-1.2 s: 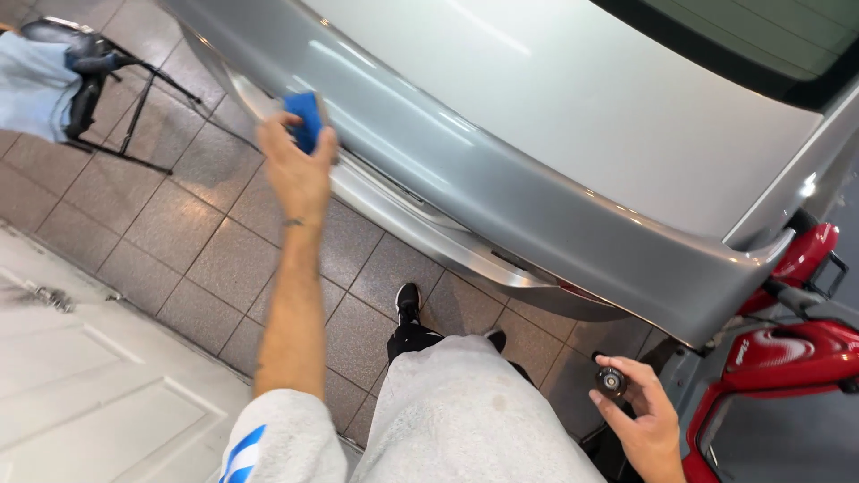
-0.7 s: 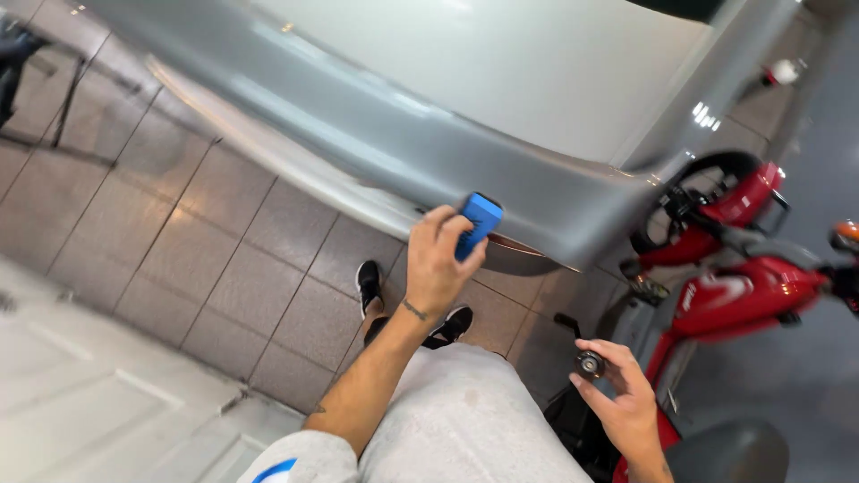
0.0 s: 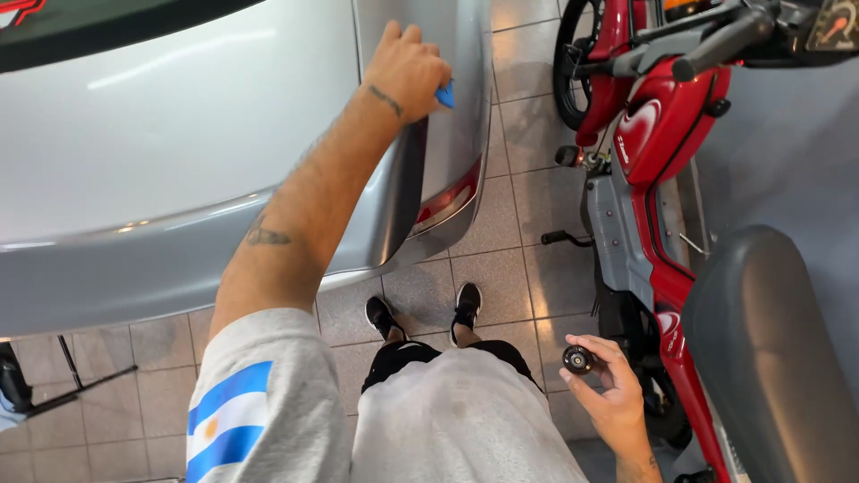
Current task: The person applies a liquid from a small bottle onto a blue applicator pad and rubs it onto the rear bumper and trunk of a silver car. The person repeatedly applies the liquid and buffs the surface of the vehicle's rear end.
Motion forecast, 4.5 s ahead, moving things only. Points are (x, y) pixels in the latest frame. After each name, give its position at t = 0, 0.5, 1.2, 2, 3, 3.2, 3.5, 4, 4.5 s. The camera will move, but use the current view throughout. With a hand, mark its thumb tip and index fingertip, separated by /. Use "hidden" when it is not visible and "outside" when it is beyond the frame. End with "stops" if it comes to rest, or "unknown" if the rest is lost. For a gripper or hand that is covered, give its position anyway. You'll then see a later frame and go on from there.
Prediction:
blue applicator pad: (442, 93) (422, 248) (290, 189) (400, 175) (273, 250) (113, 278) (20, 272) (101, 219) outside
small dark bottle: (578, 360) (559, 341) (539, 315) (526, 316) (472, 298) (426, 304) (322, 334) (250, 345) (247, 345)
left hand: (446, 109)/(436, 90) (414, 240)/(417, 244) (290, 205)/(287, 183) (400, 196)/(382, 180) (280, 270)/(263, 260) (127, 292)/(107, 282) (44, 286)/(31, 278) (104, 242)/(99, 231) outside
right hand: (565, 374)/(574, 342) (548, 356)/(556, 326) (533, 333)/(529, 299) (521, 333)/(516, 298) (470, 318)/(459, 285) (424, 324)/(414, 291) (323, 352)/(310, 318) (254, 364)/(238, 329) (252, 360)/(235, 327)

